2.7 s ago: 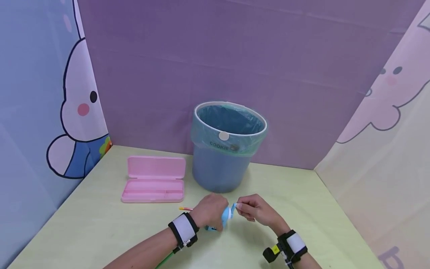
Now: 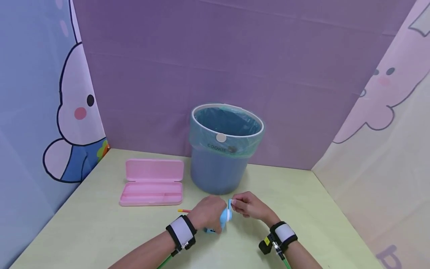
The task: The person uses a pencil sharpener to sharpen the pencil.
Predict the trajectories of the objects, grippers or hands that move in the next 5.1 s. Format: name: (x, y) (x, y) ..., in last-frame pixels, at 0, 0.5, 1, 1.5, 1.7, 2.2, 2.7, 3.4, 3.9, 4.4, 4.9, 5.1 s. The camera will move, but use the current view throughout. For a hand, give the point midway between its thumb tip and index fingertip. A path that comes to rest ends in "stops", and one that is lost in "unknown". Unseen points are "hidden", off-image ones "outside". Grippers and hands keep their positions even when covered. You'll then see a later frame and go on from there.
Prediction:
blue pencil sharpener crank handle: (230, 204) (230, 204) (229, 205) (229, 206) (229, 207) (230, 209) (231, 212) (231, 218) (229, 224) stops
right hand: (230, 202) (229, 202) (229, 204) (228, 206) (229, 206) (228, 210) (229, 213) (231, 220) (231, 225) (231, 229) stops

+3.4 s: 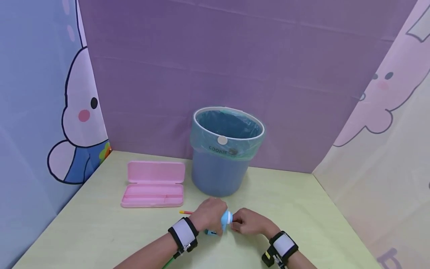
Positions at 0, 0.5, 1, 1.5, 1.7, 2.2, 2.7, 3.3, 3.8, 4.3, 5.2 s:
blue pencil sharpener crank handle: (232, 220) (229, 226) (229, 229) (230, 229) (230, 230) (230, 229) (231, 228) (233, 223) (233, 221) (234, 217) (234, 211)
right hand: (232, 222) (231, 227) (232, 231) (232, 233) (232, 232) (233, 232) (233, 231) (235, 226) (236, 222) (236, 215) (235, 211)

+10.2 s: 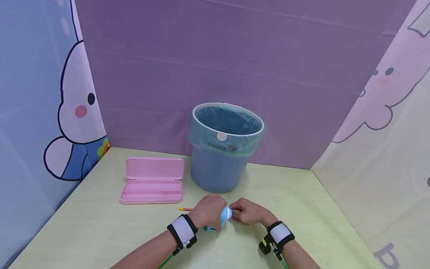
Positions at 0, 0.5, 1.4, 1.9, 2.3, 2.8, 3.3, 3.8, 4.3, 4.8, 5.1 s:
blue pencil sharpener crank handle: (230, 211) (231, 213) (231, 216) (231, 218) (229, 222) (229, 224) stops
right hand: (229, 211) (228, 213) (229, 218) (229, 220) (229, 223) (229, 226) (229, 227) stops

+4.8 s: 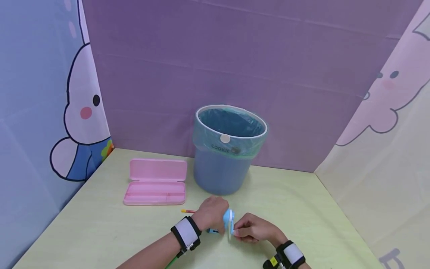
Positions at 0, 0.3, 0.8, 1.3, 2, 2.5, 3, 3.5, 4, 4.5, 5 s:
blue pencil sharpener crank handle: (232, 228) (233, 227) (233, 227) (233, 226) (234, 225) (234, 225) (235, 223) (235, 223) (235, 221) (236, 217) (235, 212)
right hand: (234, 230) (235, 230) (236, 230) (236, 229) (237, 228) (238, 226) (238, 224) (239, 224) (240, 221) (239, 216) (239, 210)

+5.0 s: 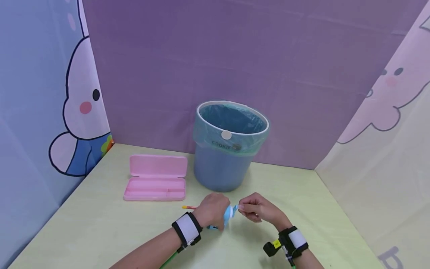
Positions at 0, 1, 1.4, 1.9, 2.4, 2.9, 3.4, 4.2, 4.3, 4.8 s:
right hand: (239, 207) (238, 202) (237, 200) (236, 199) (233, 198) (233, 199) (232, 203) (231, 207) (231, 208) (231, 212)

